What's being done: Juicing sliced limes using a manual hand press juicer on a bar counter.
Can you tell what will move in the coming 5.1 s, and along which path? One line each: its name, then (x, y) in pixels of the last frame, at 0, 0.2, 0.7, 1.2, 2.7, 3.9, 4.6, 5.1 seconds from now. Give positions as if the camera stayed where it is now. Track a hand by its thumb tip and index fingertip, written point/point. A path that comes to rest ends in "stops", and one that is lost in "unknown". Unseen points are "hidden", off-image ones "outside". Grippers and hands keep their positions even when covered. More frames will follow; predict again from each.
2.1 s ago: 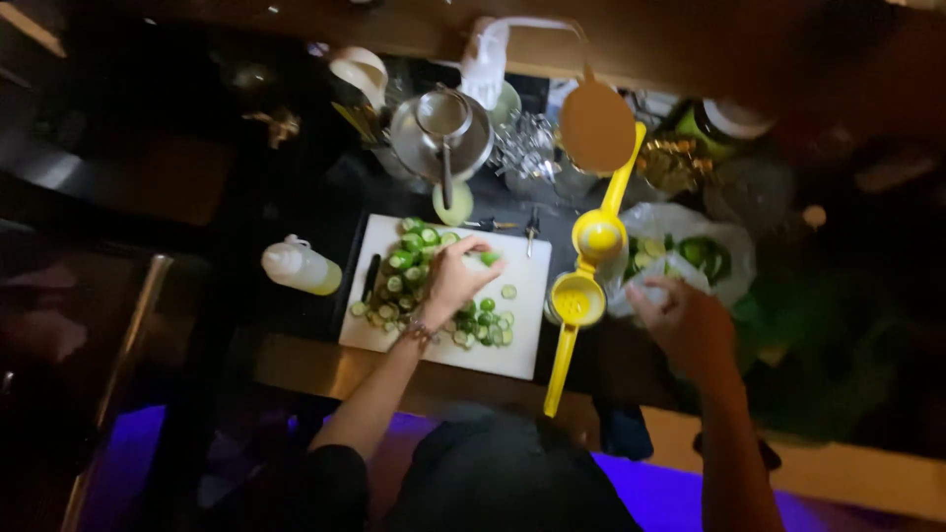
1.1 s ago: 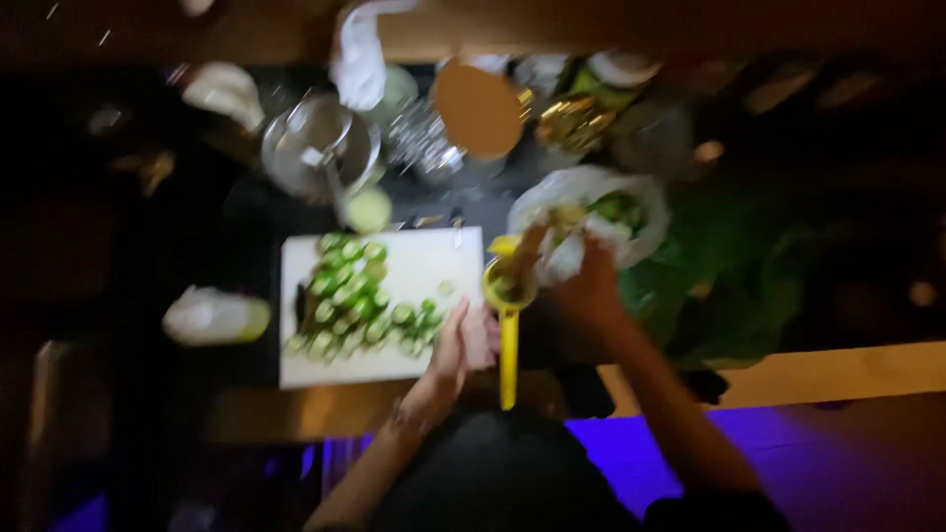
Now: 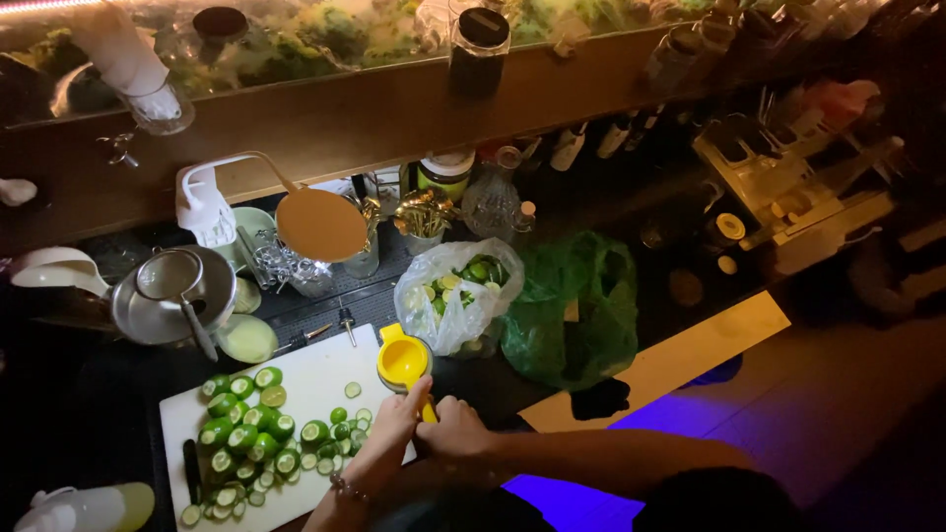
yellow hand press juicer: (408, 372) (408, 373) (399, 325) (392, 323) (390, 354) (401, 367) (380, 350) (381, 338)
left hand: (424, 380)/(433, 407) (423, 379)/(432, 408) (410, 378)/(419, 399) (353, 376)/(353, 386) (346, 394)/(351, 411) (421, 381)/(425, 409) (394, 400)/(410, 416) (397, 400)/(409, 410)
right hand: (420, 426)/(440, 426) (423, 431)/(435, 431) (403, 344)/(411, 332) (386, 354)/(410, 333) (396, 308)/(401, 290) (421, 434)/(427, 437) (380, 372)/(394, 368) (381, 388)/(377, 366)

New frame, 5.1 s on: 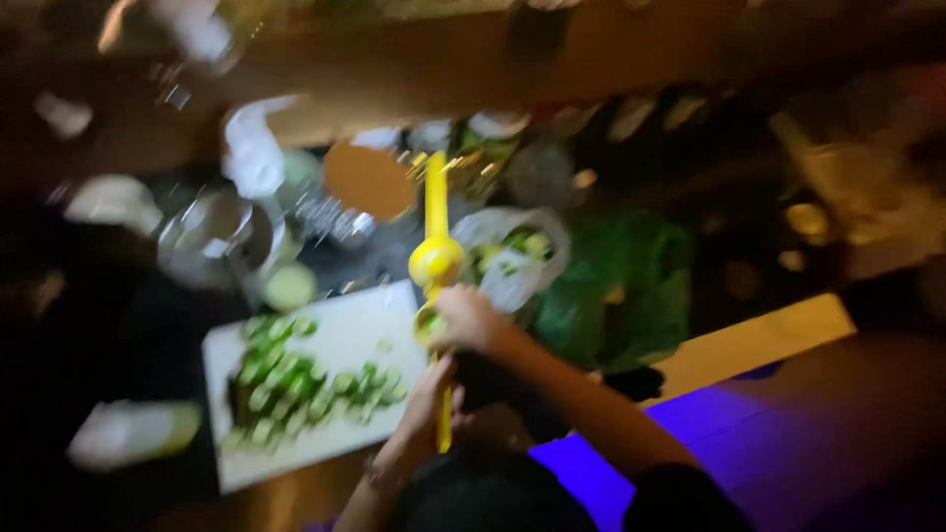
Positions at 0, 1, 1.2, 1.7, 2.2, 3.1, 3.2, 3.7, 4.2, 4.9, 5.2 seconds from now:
yellow hand press juicer: (436, 301) (436, 297) (436, 297) (436, 297) (436, 297) (439, 331) (439, 338) (466, 327) (453, 328) (443, 292) (445, 292)
green lime half: hidden (304, 371) (304, 371) (346, 356) (278, 358) hidden hidden hidden hidden (319, 363) (330, 348)
left hand: (442, 363)/(452, 374) (341, 317)/(331, 311) (385, 358)/(370, 331) (414, 344)/(402, 330) (409, 329)/(398, 311) (404, 352)/(431, 367) (430, 352)/(460, 371) (479, 351)/(475, 354) (470, 338)/(477, 366) (445, 351)/(452, 363) (324, 367)/(327, 343)
right hand: (429, 348)/(426, 327) (489, 286)/(506, 267) (481, 294)/(495, 272) (490, 301)/(501, 281) (474, 274)/(484, 262) (452, 360)/(453, 340) (446, 431)/(445, 387) (474, 406)/(468, 408) (470, 387)/(476, 393) (437, 333)/(453, 313) (439, 333)/(453, 313)

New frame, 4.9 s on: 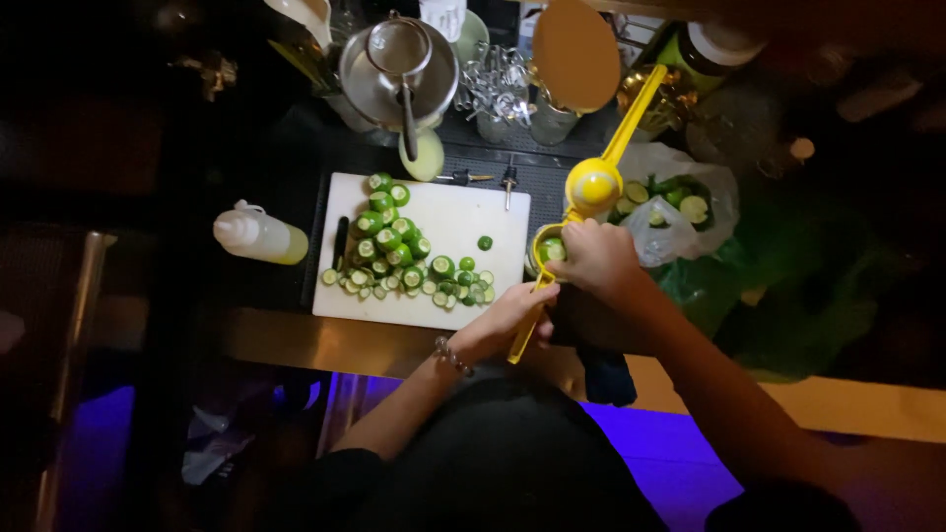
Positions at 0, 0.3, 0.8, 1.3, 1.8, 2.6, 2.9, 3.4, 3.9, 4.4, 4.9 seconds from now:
yellow hand press juicer: (571, 225) (573, 226) (573, 226) (576, 228) (566, 263) (570, 262) (571, 256) (573, 224) (572, 225) (584, 235) (574, 258)
green lime half: (553, 250) (561, 237) (640, 208) hidden hidden hidden hidden hidden hidden hidden hidden
green lime half: hidden hidden (504, 236) (561, 262) hidden hidden (553, 244) (554, 252) hidden hidden hidden
green lime half: hidden hidden hidden hidden hidden hidden hidden hidden (386, 237) (472, 251) (568, 267)
left hand: (549, 285)/(550, 298) (425, 252)/(435, 231) (508, 255)/(507, 228) (557, 273)/(564, 258) (540, 272)/(560, 303) (586, 280)/(582, 315) (566, 275)/(573, 312) (547, 281)/(546, 296) (383, 254)/(397, 222) (564, 269)/(574, 252) (518, 251)/(520, 271)
right hand: (548, 264)/(571, 250) (549, 264)/(570, 250) (602, 236)/(617, 233) (634, 124)/(638, 127) (557, 345)/(565, 302) (561, 324)/(567, 341) (590, 331)/(580, 313) (577, 244)/(585, 232) (632, 215)/(648, 209) (652, 112)/(648, 112) (629, 221)/(641, 205)

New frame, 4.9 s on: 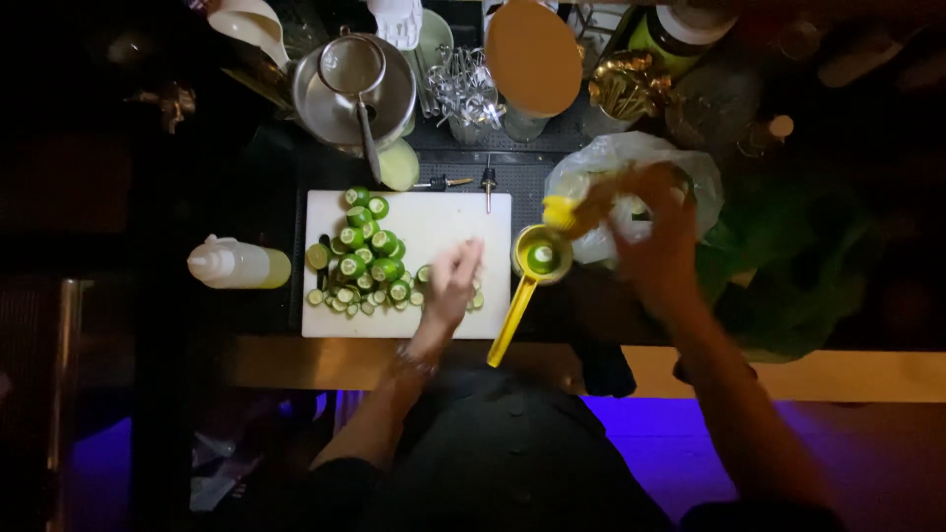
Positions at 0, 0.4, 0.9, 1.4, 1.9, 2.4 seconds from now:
yellow hand press juicer: (542, 248) (539, 257) (555, 252) (544, 256) (552, 216) (544, 218)
green lime half: (541, 257) hidden hidden hidden (536, 243) (562, 218)
left hand: (488, 245)/(494, 266) (557, 275)/(568, 302) (572, 280)/(571, 302) (537, 265)/(552, 302) (531, 274)/(533, 297) (426, 280)/(413, 267)
right hand: (594, 206)/(605, 188) (546, 333)/(549, 318) (548, 319)/(539, 323) (554, 322)/(542, 319) (536, 237)/(522, 218) (582, 198)/(585, 184)

